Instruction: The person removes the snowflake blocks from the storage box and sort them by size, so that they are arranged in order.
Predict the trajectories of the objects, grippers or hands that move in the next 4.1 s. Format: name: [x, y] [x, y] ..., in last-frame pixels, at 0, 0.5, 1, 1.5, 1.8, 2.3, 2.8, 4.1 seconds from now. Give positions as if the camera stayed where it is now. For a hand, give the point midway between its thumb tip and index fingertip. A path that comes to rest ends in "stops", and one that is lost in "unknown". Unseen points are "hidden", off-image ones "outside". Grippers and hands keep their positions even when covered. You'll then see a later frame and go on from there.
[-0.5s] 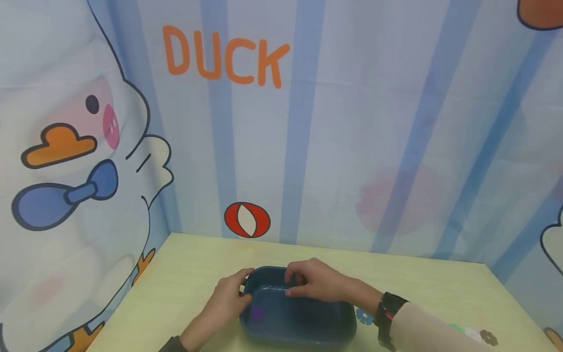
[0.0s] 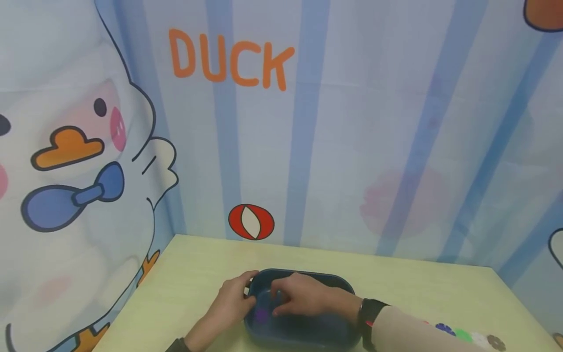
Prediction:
purple snowflake block: [261, 315] [261, 316] [270, 310] [280, 304] [294, 300] [316, 293] [340, 295] [405, 306]
right hand: [273, 297] [265, 303] [263, 304] [276, 297] [290, 294] [310, 285] [334, 287] [391, 294]

